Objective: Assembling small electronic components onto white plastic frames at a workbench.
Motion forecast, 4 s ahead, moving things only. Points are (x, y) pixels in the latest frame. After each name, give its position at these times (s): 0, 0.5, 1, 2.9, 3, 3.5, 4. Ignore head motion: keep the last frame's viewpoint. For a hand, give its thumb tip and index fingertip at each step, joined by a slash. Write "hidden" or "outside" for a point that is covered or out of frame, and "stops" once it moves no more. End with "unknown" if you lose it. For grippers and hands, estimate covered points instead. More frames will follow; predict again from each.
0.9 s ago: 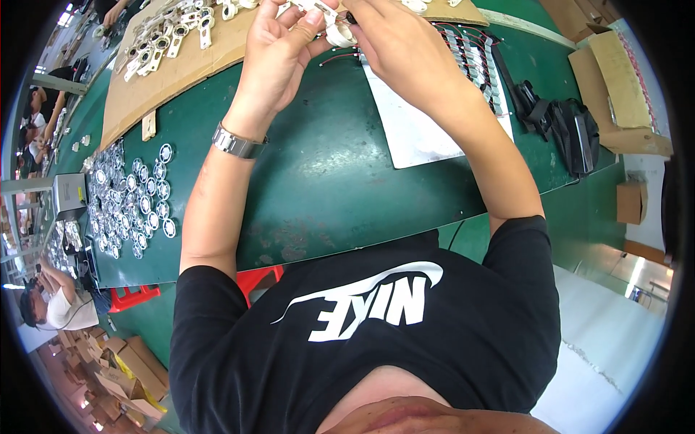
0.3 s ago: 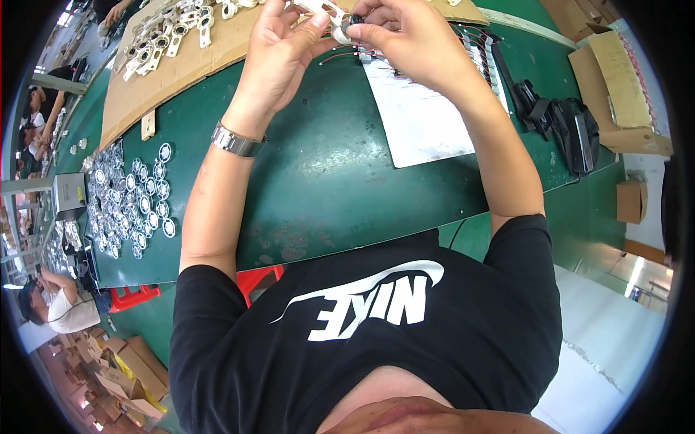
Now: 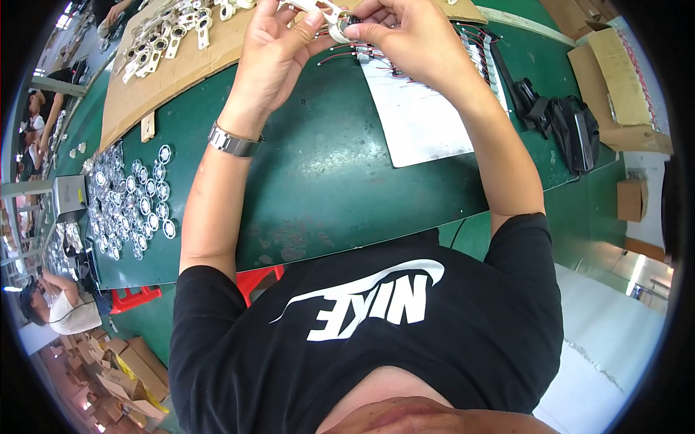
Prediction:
white plastic frame: hidden hidden hidden (279, 22) (279, 22) (264, 28) (286, 10)
small motor with wires: hidden hidden hidden (372, 57) (372, 57) (360, 53) (360, 36)
left hand: (318, 11)/outside (274, 34)/outside (317, 15)/outside outside (296, 6)/(260, 18) (279, 8)/(263, 12) (265, 1)/outside
right hand: (354, 28)/(360, 24) (328, 19)/(322, 8) (345, 33)/(322, 25) outside (378, 17)/(380, 17) (372, 58)/(365, 51) (361, 45)/(361, 34)

